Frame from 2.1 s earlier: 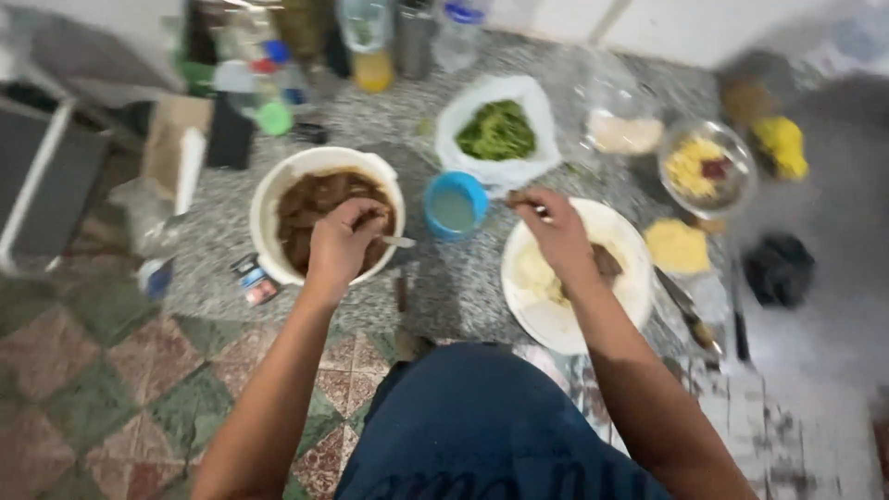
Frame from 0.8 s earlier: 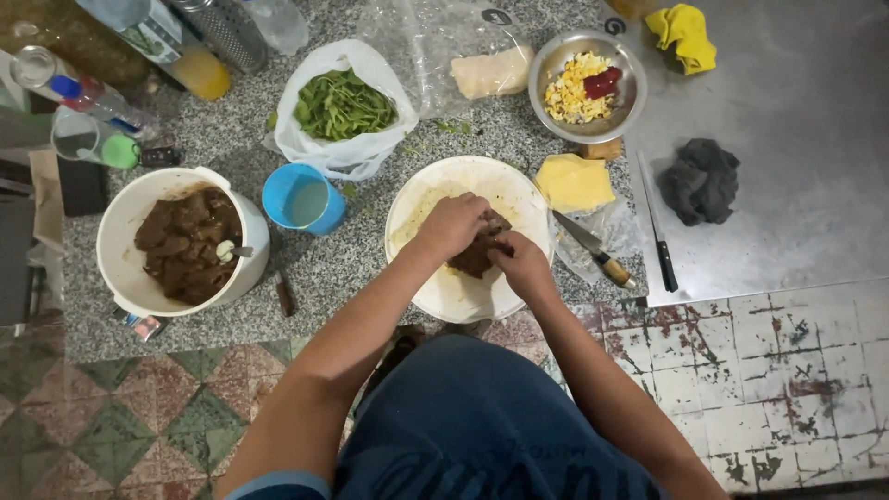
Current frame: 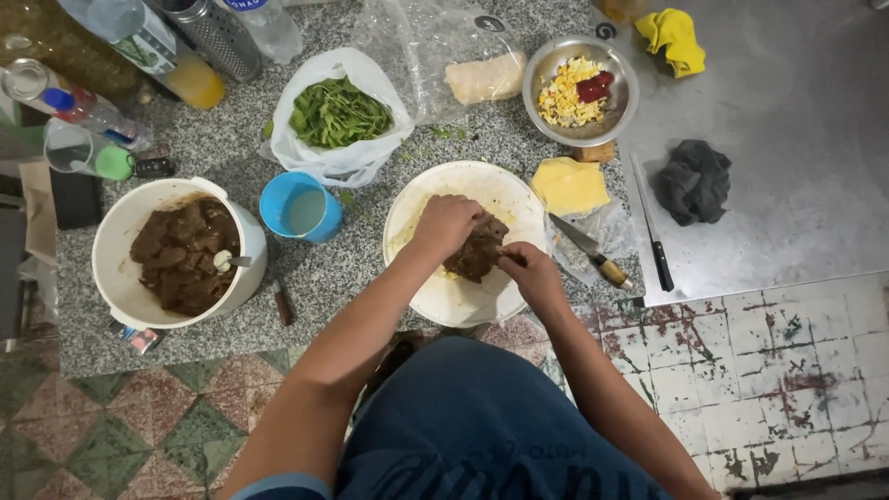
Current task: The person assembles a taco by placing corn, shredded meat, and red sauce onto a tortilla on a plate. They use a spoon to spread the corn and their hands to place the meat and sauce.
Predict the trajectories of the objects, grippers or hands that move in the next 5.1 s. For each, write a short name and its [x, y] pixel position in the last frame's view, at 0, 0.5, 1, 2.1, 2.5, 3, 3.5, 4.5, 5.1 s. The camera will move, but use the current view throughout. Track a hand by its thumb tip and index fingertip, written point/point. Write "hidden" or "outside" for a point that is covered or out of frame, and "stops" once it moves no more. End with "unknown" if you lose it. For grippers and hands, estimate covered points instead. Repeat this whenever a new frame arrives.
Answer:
dark gray cloth: [692, 182] [692, 182] [692, 182] [692, 182] [692, 182] [692, 182] [692, 182] [701, 208] [719, 231]
small piece of brown meat: [500, 253] [488, 243] [478, 243] [499, 251] [505, 260] hidden hidden hidden hidden
left hand: [473, 222]/[478, 221] [483, 251]/[485, 241] [468, 246]/[476, 242] [450, 272]/[458, 261] [432, 275]/[440, 268] [399, 308]/[410, 287] [390, 294]/[397, 270] [722, 253]/[739, 187] [726, 260]/[730, 236]
right hand: [499, 261]/[502, 254] [491, 247]/[491, 243] [481, 246]/[482, 243] [503, 257]/[499, 248] [510, 265]/[510, 256] unknown

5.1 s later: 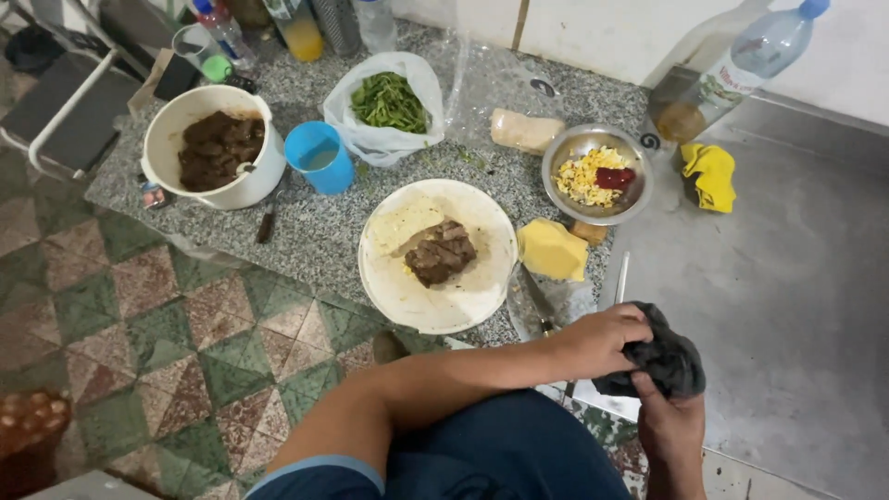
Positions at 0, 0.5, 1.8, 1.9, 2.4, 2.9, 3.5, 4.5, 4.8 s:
dark gray cloth: [663, 354] [669, 349] [645, 349] [641, 357] [737, 353] [725, 349] stops
roasted red pepper piece: [614, 178] [614, 178] [614, 178] [614, 178] [614, 178] [614, 178] [626, 183] [588, 211] [582, 228]
left hand: [636, 365]/[650, 346] [641, 367]/[669, 334] [623, 352]/[639, 339] [624, 354]/[632, 347] [570, 327]/[581, 318] [529, 224]/[536, 221] [617, 182]/[621, 175] [588, 204]/[597, 194] [575, 224]/[581, 215]
right hand: [638, 372]/[664, 336] [662, 356]/[680, 338] [649, 363]/[659, 351] [649, 369]/[658, 365] [708, 373]/[749, 361] [580, 373]/[593, 347] [556, 495]/[577, 487] [591, 211]/[600, 209] [575, 230]/[590, 229]

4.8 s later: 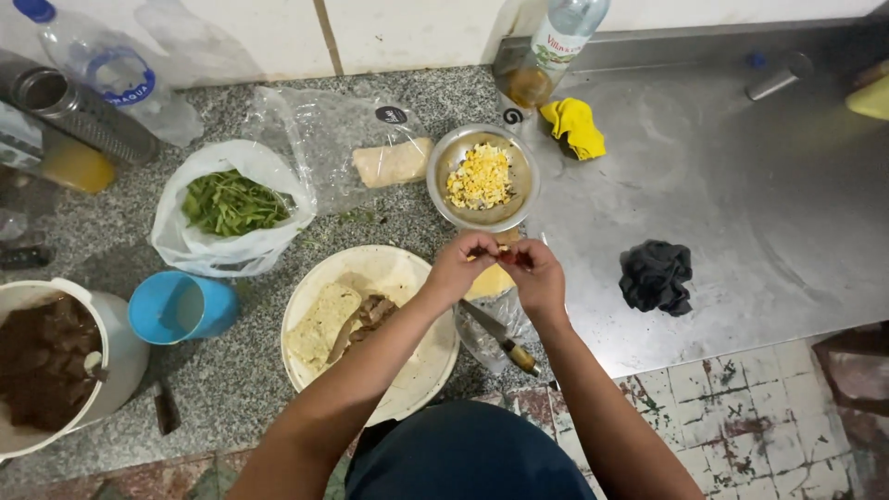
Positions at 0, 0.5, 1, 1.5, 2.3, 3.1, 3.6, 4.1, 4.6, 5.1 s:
wooden-handled knife: [501, 337] [501, 337] [501, 337] [501, 337] [509, 341] [537, 355] [515, 355] [521, 362] stops
roasted red pepper piece: [501, 251] [500, 281] [506, 314] [508, 318] [468, 325] [500, 329] [496, 320] [496, 324] stops
left hand: [495, 257]/[497, 247] [490, 277]/[493, 269] [504, 308]/[513, 290] [509, 308]/[510, 302] [465, 322]/[459, 304] [502, 343]/[498, 321] [491, 340]/[488, 324] [487, 333]/[482, 320] [485, 325]/[485, 320] [463, 350]/[461, 347]
right hand: [496, 258]/[509, 250] [488, 274]/[499, 273] [497, 310]/[507, 305] [506, 317]/[516, 310] [514, 359]/[514, 337] [551, 389]/[542, 354] [525, 380]/[515, 345] [539, 398]/[527, 363] [546, 389]/[536, 356] [545, 385]/[534, 354]

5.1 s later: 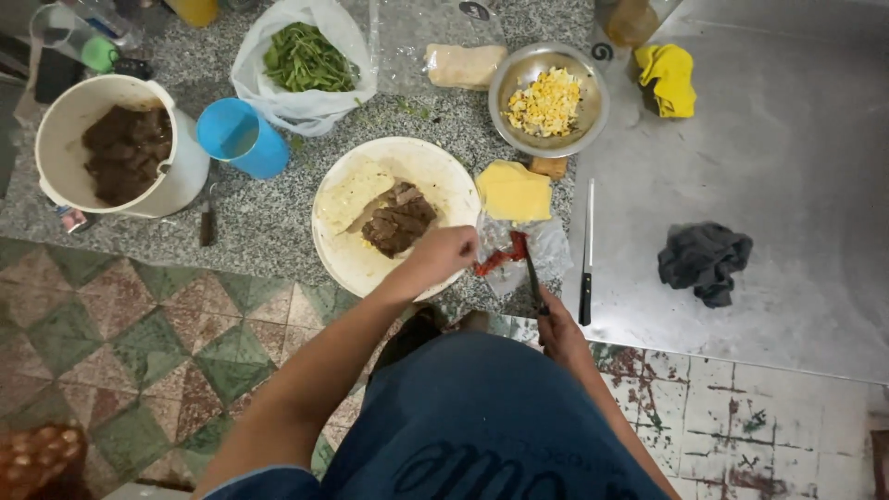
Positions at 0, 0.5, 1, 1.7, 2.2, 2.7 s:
thin red pepper strip: [490, 262] [474, 246] [456, 227] [419, 198] [432, 205] hidden
left hand: [476, 254]/[475, 252] [506, 260]/[504, 251] [464, 235]/[469, 228] [408, 197]/[400, 194] [423, 211]/[423, 204] [435, 221]/[439, 214]

